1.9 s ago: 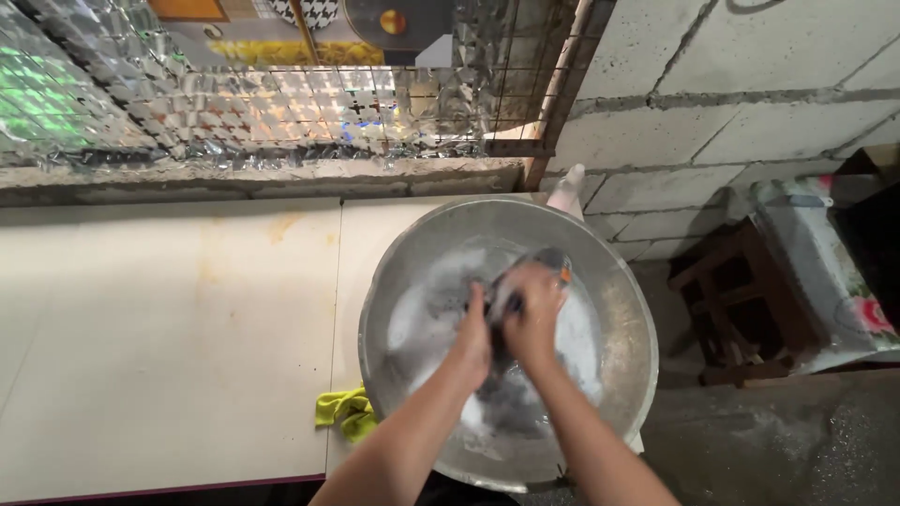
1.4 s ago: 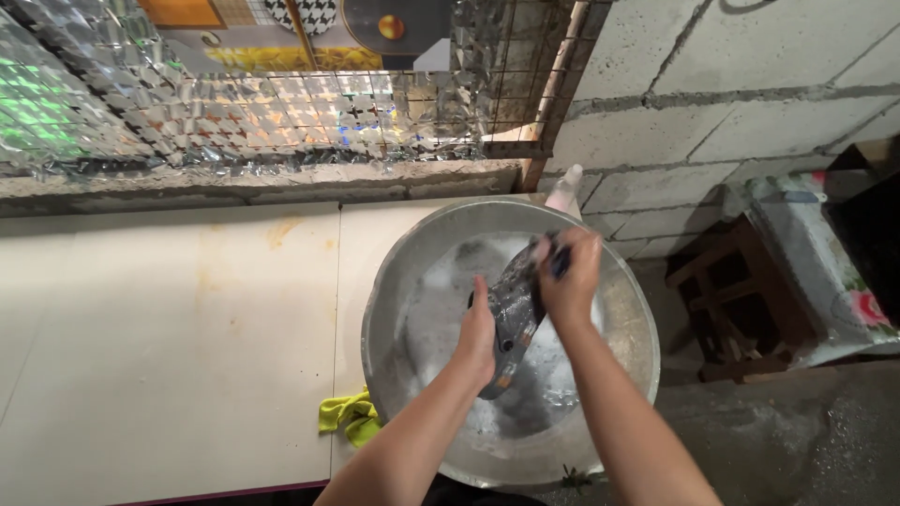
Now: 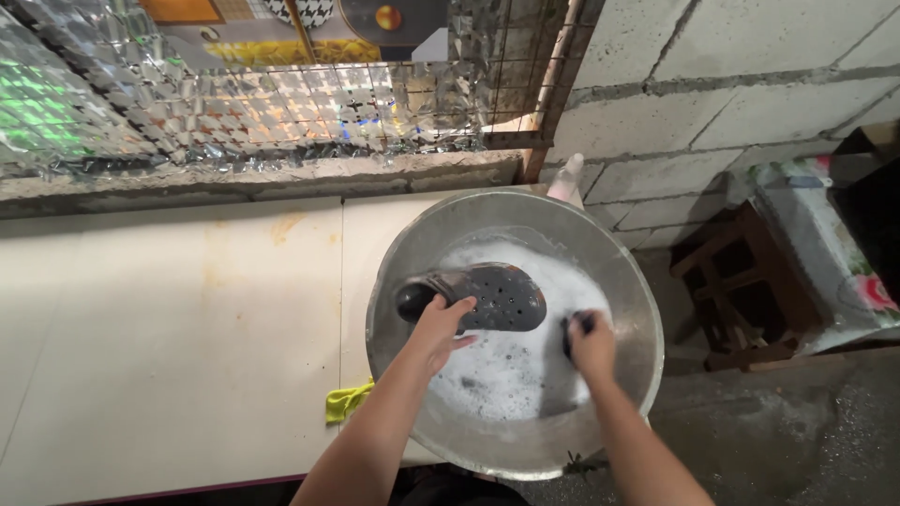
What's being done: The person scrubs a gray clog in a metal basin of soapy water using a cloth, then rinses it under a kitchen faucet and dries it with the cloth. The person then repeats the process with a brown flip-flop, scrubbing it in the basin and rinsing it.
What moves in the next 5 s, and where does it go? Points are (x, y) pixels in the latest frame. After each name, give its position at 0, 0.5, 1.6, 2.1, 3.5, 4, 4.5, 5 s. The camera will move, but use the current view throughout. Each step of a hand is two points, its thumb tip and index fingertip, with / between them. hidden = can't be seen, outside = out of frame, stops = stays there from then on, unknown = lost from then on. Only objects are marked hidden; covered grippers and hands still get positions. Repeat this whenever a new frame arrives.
gray clog: (478, 297) (469, 290) (468, 281) (484, 277) (512, 277) (495, 276) (504, 257) (502, 258)
dark blue patterned cloth: (577, 330) (577, 306) (511, 302) (515, 309) (483, 306) (593, 291) (536, 356) (517, 358)
left hand: (470, 301)/(466, 295) (482, 309)/(480, 296) (515, 316)/(522, 298) (497, 278)/(513, 278) (483, 292)/(504, 286) (459, 286)/(481, 279) (464, 266)/(485, 261) (465, 264)/(484, 262)
right hand: (571, 322)/(581, 315) (556, 301)/(578, 295) (525, 306)/(533, 286) (519, 312)/(529, 292) (494, 311)/(506, 287) (585, 287)/(608, 265) (542, 310)/(535, 322) (512, 314)/(511, 329)

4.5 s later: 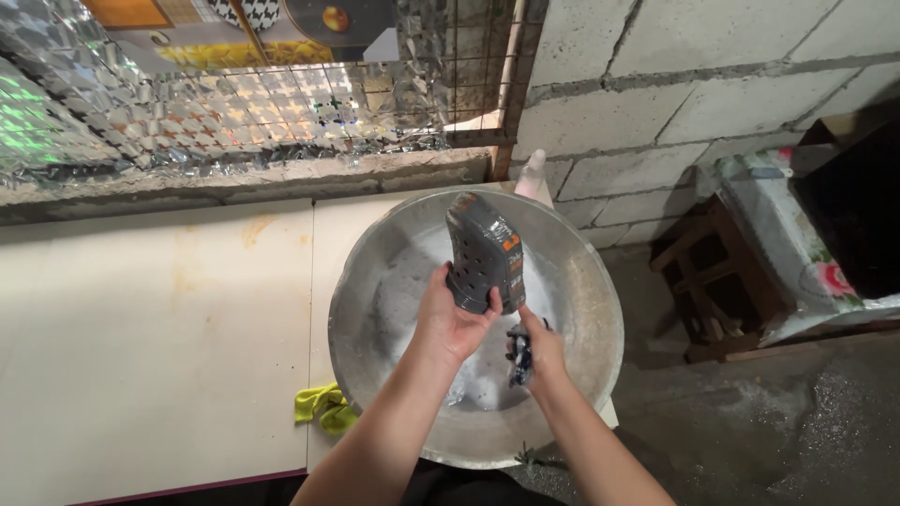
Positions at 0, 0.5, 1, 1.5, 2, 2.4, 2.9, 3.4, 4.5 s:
gray clog: (485, 256) (482, 257) (445, 289) (401, 299) (395, 318) (388, 324) (421, 360) outside outside
dark blue patterned cloth: (520, 353) (501, 355) (461, 363) (432, 362) (427, 387) (423, 390) (422, 431) outside outside
left hand: (446, 265)/(466, 261) (447, 264)/(466, 261) (420, 287)/(442, 291) (374, 293)/(399, 295) (369, 311)/(391, 312) (365, 316)/(386, 318) (379, 342)/(410, 354) outside outside
right hand: (525, 308)/(518, 320) (495, 312)/(494, 327) (482, 331)/(478, 312) (414, 354)/(424, 341) (411, 374)/(423, 374) (416, 374)/(413, 387) (419, 405)/(423, 410) outside outside

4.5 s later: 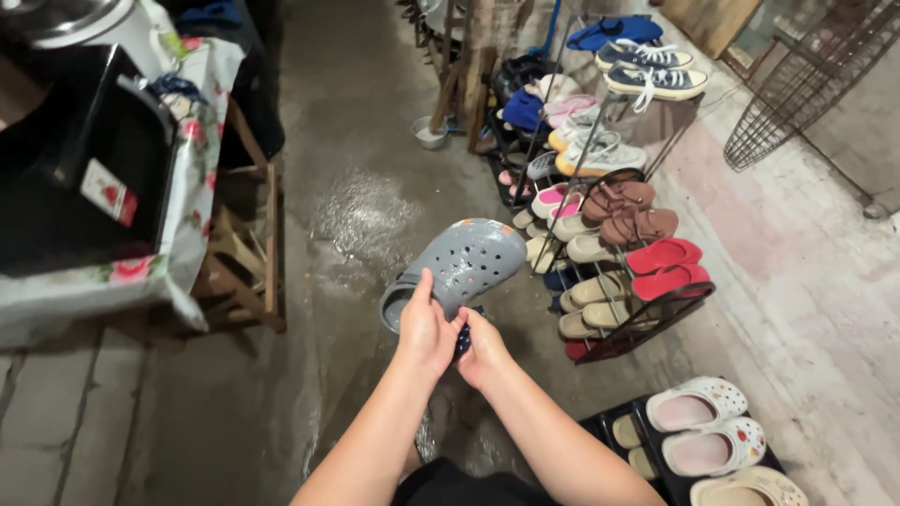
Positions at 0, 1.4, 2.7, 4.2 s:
gray clog: (454, 271) outside outside outside
dark blue patterned cloth: (463, 339) (401, 52) outside outside
left hand: (424, 273)/(443, 266) outside outside outside
right hand: (465, 308)/(454, 309) (397, 34)/(393, 36) outside outside

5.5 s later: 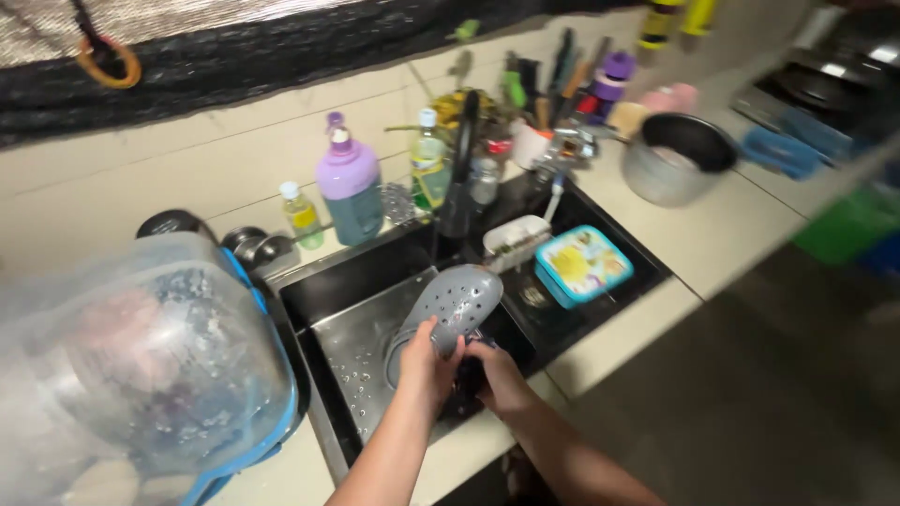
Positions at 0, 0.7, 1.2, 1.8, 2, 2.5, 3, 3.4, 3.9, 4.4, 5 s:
gray clog: (444, 318) (453, 299) (450, 310) (409, 329) (417, 318) (445, 303) (466, 297) (437, 293) (448, 279) (462, 326) (435, 316)
dark blue patterned cloth: (471, 368) (531, 227) (500, 264) (474, 288) (498, 304) (520, 314) (519, 305) (507, 365) (506, 387) (541, 380) (532, 354)
left hand: (430, 318)/(437, 318) (444, 298)/(449, 292) (439, 310)/(446, 306) (402, 325)/(409, 320) (413, 317)/(419, 314) (445, 309)/(445, 310) (431, 308)/(447, 312) (470, 291)/(457, 305) (476, 313)/(469, 306) (473, 310)/(458, 316) (401, 338)/(429, 336)
right hand: (467, 348)/(456, 346) (528, 239)/(532, 212) (492, 263)/(493, 254) (464, 260)/(467, 269) (488, 281)/(485, 285) (492, 289)/(497, 276) (495, 277)/(500, 271) (487, 327)/(482, 328) (489, 350)/(480, 360) (510, 346)/(515, 362) (462, 312)/(462, 289)

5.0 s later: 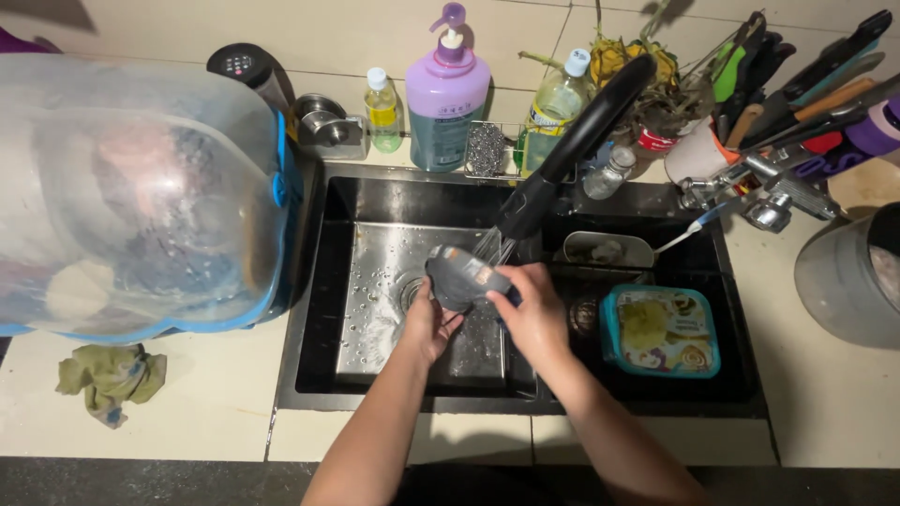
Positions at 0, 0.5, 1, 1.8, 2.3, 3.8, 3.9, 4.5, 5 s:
gray clog: (465, 277) (504, 286) (472, 261) (468, 279) (466, 270) (229, 376) (219, 382) (137, 406) (112, 426)
dark blue patterned cloth: (548, 376) (549, 352) (527, 356) (519, 301) (521, 308) (443, 274) (440, 274) (400, 278) (425, 254)
left hand: (426, 278)/(457, 287) (463, 274)/(484, 271) (497, 264)/(479, 260) (430, 270)/(447, 275) (431, 260)/(435, 269) (217, 364)/(237, 342) (205, 372)/(225, 350) (199, 383)/(196, 389) (175, 386)/(152, 391)
right hand: (490, 296)/(502, 271) (525, 344)/(540, 322) (536, 304)/(532, 298) (497, 275)/(500, 253) (506, 285)/(514, 259) (449, 245)/(445, 244) (447, 245)/(444, 242) (408, 259)/(406, 252) (433, 227)/(431, 229)

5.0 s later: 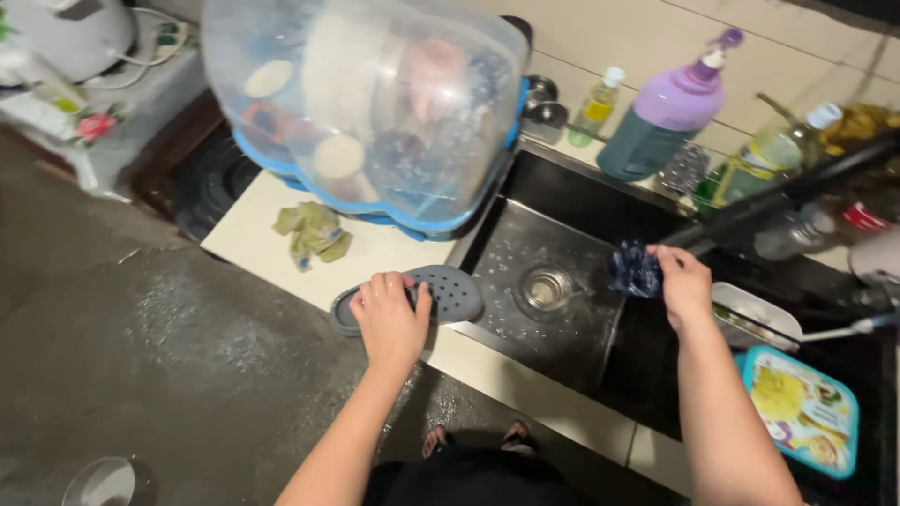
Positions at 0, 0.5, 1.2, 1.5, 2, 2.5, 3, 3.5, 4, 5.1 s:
gray clog: (409, 299) (506, 345) stops
dark blue patterned cloth: (636, 270) (681, 292) (669, 321) (685, 319) (704, 312) (692, 332) (693, 308) (689, 317) (710, 308) (736, 356)
left hand: (425, 288)/(407, 284) (653, 294)/(631, 285) (672, 286)/(628, 285) (654, 367)/(623, 299) (695, 312)/(685, 282) (667, 280)/(668, 281) (719, 311)/(708, 300) (637, 282)/(663, 295) (678, 266)/(684, 286) (751, 319)/(753, 293)
right hand: (660, 248)/(652, 249) (712, 268)/(697, 267) (715, 322)/(710, 304) (756, 298)/(740, 281) (694, 345)/(730, 300) (698, 315)/(701, 272) (712, 317)/(684, 307) (752, 286)/(745, 316) (754, 299)/(750, 293) (735, 342)/(707, 331)

